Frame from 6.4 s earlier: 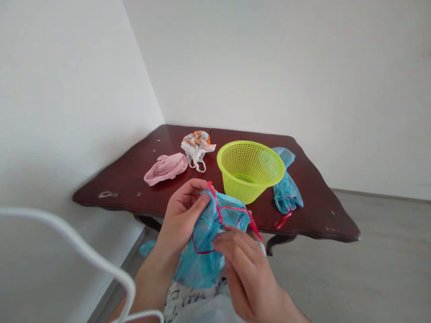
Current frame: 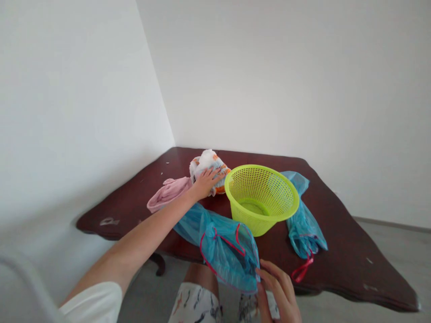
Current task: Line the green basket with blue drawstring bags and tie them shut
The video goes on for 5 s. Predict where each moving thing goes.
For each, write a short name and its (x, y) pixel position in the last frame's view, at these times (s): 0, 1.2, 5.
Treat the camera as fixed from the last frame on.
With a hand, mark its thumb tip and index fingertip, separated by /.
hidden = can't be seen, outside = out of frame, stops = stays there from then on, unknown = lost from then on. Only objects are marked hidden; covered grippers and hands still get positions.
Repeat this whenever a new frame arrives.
left hand: (210, 187)/(222, 175) (185, 233)/(198, 227) (207, 240)/(211, 242)
right hand: (264, 284)/(256, 273) (211, 275)/(217, 246) unknown

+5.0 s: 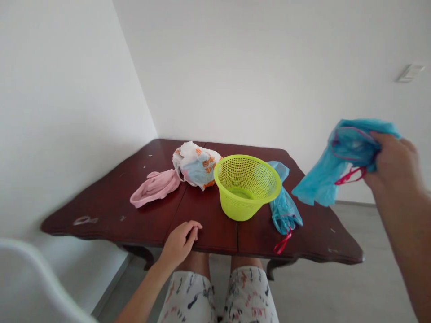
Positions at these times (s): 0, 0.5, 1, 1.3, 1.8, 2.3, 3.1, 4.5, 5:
blue drawstring bag: hidden hidden (284, 184) (286, 185) (290, 206) (291, 199) stops
left hand: (196, 229)/(201, 231) (196, 229)/(201, 230) (196, 230)/(200, 230) (195, 230)/(200, 230) (195, 230)/(200, 229) (195, 230)/(200, 231) (193, 211)/(195, 212) (200, 169)/(193, 160) (189, 209)/(190, 204)

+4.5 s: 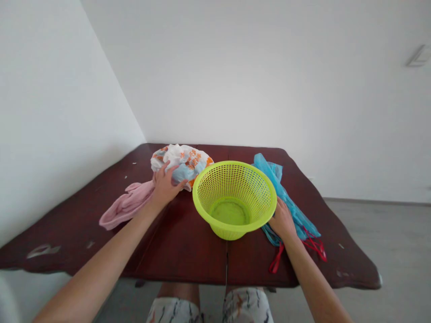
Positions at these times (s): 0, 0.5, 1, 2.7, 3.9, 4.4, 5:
blue drawstring bag: (291, 206) (291, 206) (291, 206) (301, 220) hidden hidden hidden
blue drawstring bag: (272, 233) (272, 233) (272, 233) (272, 233) hidden (280, 155) (195, 215)
left hand: (186, 179)/(178, 168) (172, 228)/(174, 220) (174, 228)/(175, 222) (174, 228)/(175, 221) (173, 227)/(175, 221) (171, 225)/(173, 221) (190, 286)/(174, 199)
right hand: (265, 209)/(267, 192) (271, 208)/(270, 198) (282, 225)/(289, 212) (335, 223)/(326, 213) unknown

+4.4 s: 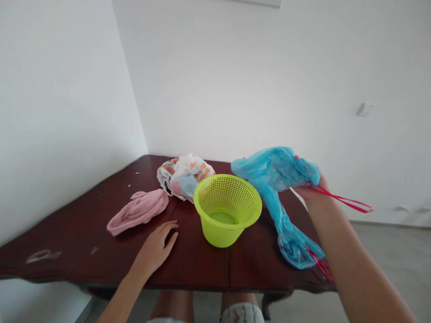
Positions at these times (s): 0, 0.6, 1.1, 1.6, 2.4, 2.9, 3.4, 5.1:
blue drawstring bag: (276, 169) hidden hidden hidden hidden (210, 222) hidden (227, 209)
left hand: (176, 233)/(177, 229) (227, 243)/(217, 191) (226, 196)/(232, 194) unknown
right hand: (296, 153)/(282, 158) (238, 197)/(229, 160) (226, 200)/(228, 155) (257, 171)/(257, 169) (232, 170)/(238, 165) (267, 176)/(274, 176) (265, 214)/(269, 207) (262, 200)/(261, 192)

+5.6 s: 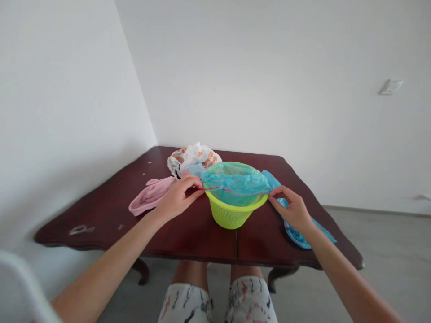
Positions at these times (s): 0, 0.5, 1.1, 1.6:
left hand: (203, 190)/(201, 190) (202, 197)/(201, 184) (218, 207)/(219, 199) (216, 205)/(215, 208)
right hand: (270, 196)/(271, 197) (271, 200)/(268, 195) (269, 203)/(267, 205) (265, 212)/(262, 216)

